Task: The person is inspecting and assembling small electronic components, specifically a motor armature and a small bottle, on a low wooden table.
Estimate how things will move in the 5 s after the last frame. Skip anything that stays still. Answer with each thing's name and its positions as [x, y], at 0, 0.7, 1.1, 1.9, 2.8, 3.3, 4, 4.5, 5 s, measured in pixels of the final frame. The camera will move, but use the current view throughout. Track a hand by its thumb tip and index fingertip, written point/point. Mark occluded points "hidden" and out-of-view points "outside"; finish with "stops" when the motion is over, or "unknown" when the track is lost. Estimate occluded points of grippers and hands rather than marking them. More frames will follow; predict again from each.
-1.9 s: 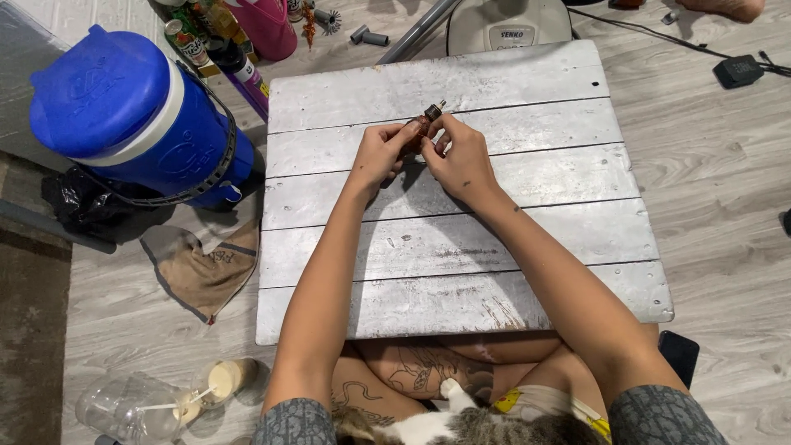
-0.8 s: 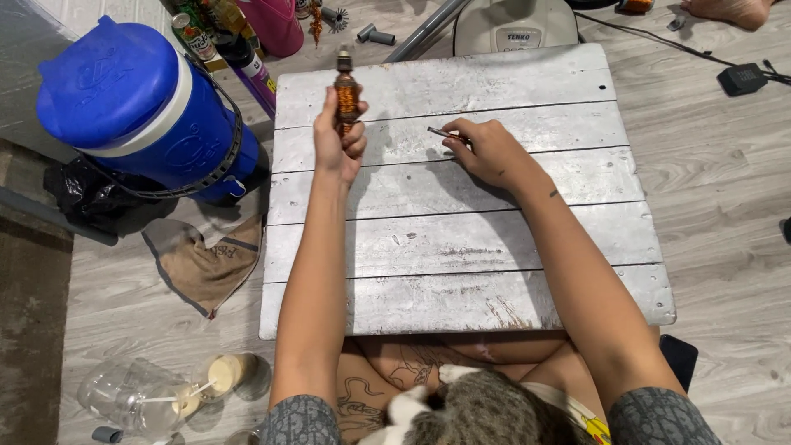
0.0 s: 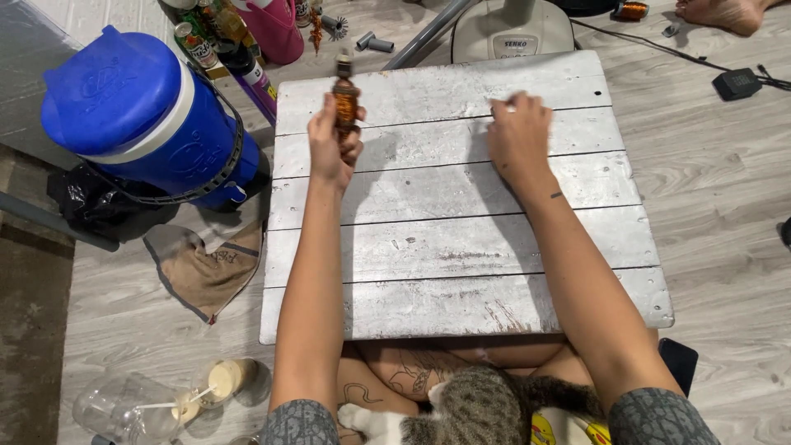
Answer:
copper-wound motor armature: [345, 104] [409, 116] [425, 162] [421, 151] [421, 185] [409, 159] [401, 154] [391, 142] [380, 129]
silver and orange pen-like tool: [507, 106] [530, 145] [530, 145] [530, 145] [518, 156] [508, 156] [492, 157] [505, 165] [454, 151]
left hand: [326, 90]/[355, 90] [405, 101]/[411, 128] [430, 152]/[429, 138] [427, 149]/[429, 153] [429, 187]/[415, 176] [418, 163]/[414, 162] [402, 142]/[409, 158] [389, 128]/[400, 151] [376, 122]/[392, 124]
right hand: [491, 123]/[492, 104] [416, 148]/[419, 143] [445, 158]/[445, 156] [437, 165]/[437, 158] [424, 150]/[429, 148] unknown

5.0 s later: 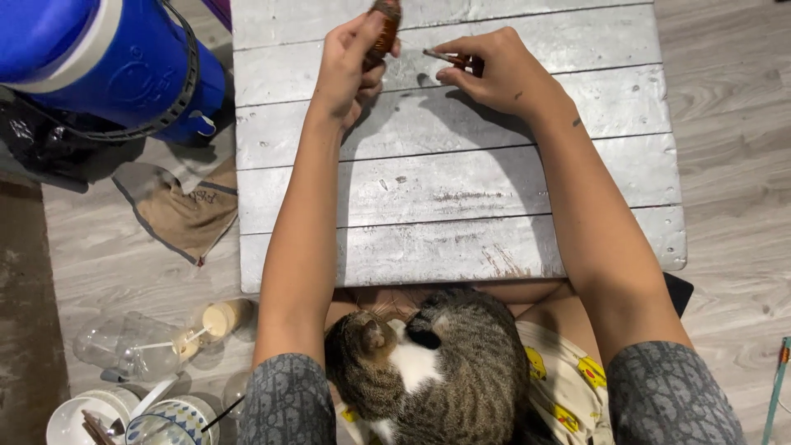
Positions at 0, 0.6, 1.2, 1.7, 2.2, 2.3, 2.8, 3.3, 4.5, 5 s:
copper-wound motor armature: [381, 30] [255, 18] [354, 19] [405, 34] [403, 32] [400, 32] [417, 84] [419, 77] [410, 64] [406, 45]
silver and orange pen-like tool: [470, 63] [511, 51] [550, 65] [555, 53] stops
left hand: [376, 18]/[395, 25] [232, 12]/outside [352, 10]/[370, 13] [407, 32]/[414, 46] [407, 31]/[416, 40] [404, 30]/[413, 43] [401, 79]/[426, 37] [404, 76]/[403, 51] [395, 61]/[394, 39] [382, 46]/[379, 24]
right hand: [442, 75]/[436, 49] [486, 56]/[481, 38] [489, 42]/[504, 32] [414, 81]/[419, 79] [416, 79]/[423, 69] [420, 71]/[426, 67] [444, 92]/[437, 90] [430, 83]/[432, 82] [423, 77]/[421, 73] [435, 67]/[436, 65]

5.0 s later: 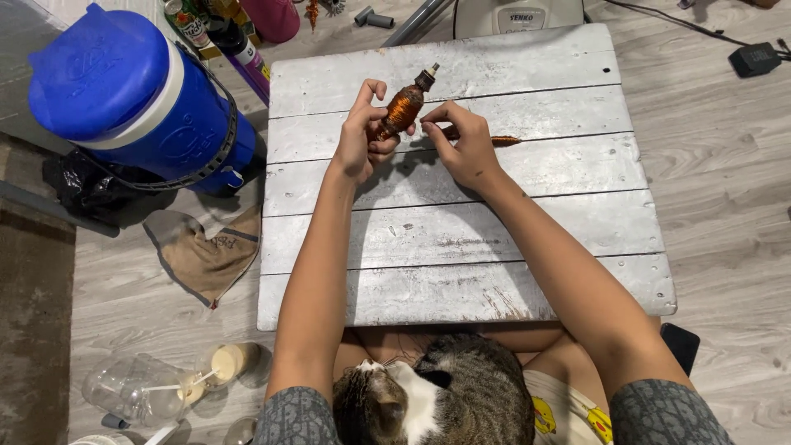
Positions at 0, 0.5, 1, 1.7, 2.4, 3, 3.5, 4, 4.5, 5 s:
copper-wound motor armature: [400, 111] [378, 99] [340, 92] [269, 94] [313, 85] [397, 102] [426, 161] [421, 147] [403, 111] [429, 159]
silver and orange pen-like tool: [492, 140] [492, 140] [491, 123] [502, 113] [545, 122] [520, 131] stops
left hand: [380, 113]/[377, 95] [360, 97]/[376, 77] [338, 73]/[358, 76] [251, 77]/[272, 72] [308, 68]/[328, 66] [410, 95]/[410, 110] [415, 149]/[427, 131] [422, 138]/[418, 124] [394, 105]/[384, 91] [417, 150]/[418, 128]
right hand: [426, 127]/[427, 126] [427, 134]/[421, 127] [447, 116]/[441, 97] [482, 118]/[479, 104] [533, 103]/[533, 107] [431, 131]/[432, 126] [443, 134]/[443, 130] [432, 139]/[433, 138] [433, 139]/[431, 140] [437, 135]/[438, 132]

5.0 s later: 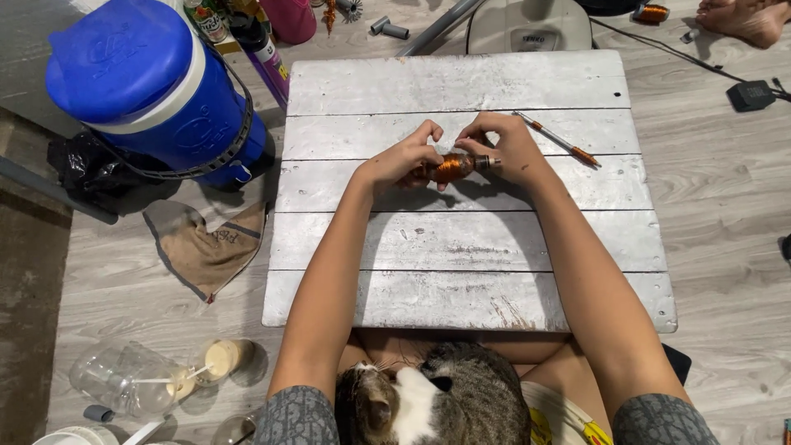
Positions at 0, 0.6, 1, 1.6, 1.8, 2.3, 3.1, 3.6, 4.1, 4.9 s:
copper-wound motor armature: [450, 167] [452, 170] [447, 132] [453, 161] [457, 181] [443, 133] [357, 92] [267, 94] [309, 86] [431, 114]
silver and orange pen-like tool: [556, 138] [556, 138] [556, 138] [545, 144] [510, 137] [508, 145] [490, 129] [518, 119] [551, 112] [568, 144]
left hand: [439, 158]/[441, 136] [445, 162]/[442, 146] [438, 128]/[426, 114] [450, 159]/[451, 138] [455, 181]/[450, 168] [441, 131]/[437, 149] [347, 75]/[372, 78] [244, 80]/[271, 79] [294, 66]/[316, 76] [428, 102]/[439, 116]
right hand: [459, 144]/[461, 142] [465, 147]/[463, 144] [465, 143]/[464, 138] [470, 144]/[467, 141] [471, 139]/[468, 136] [456, 147]/[455, 141] [468, 135]/[463, 119] [500, 123]/[493, 112] [546, 117]/[549, 107] [456, 130]/[452, 133]

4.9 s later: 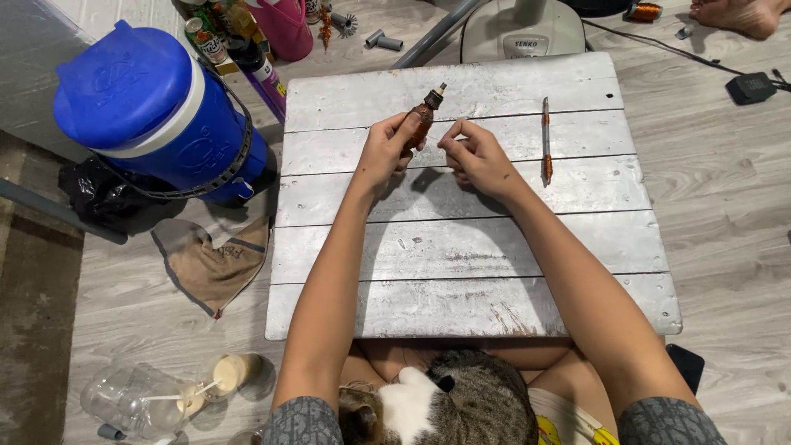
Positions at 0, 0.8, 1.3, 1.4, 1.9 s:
copper-wound motor armature: [418, 125] [437, 159] [428, 161] [437, 185] [428, 139]
left hand: [414, 113]/[427, 126] [430, 150]/[423, 139] [417, 152]/[419, 129] [430, 174]/[432, 154] [418, 133]/[409, 124]
right hand: [445, 139]/[441, 142] [447, 146]/[450, 146] [445, 165]/[450, 157] [452, 159]/[454, 154] [449, 157]/[451, 152]

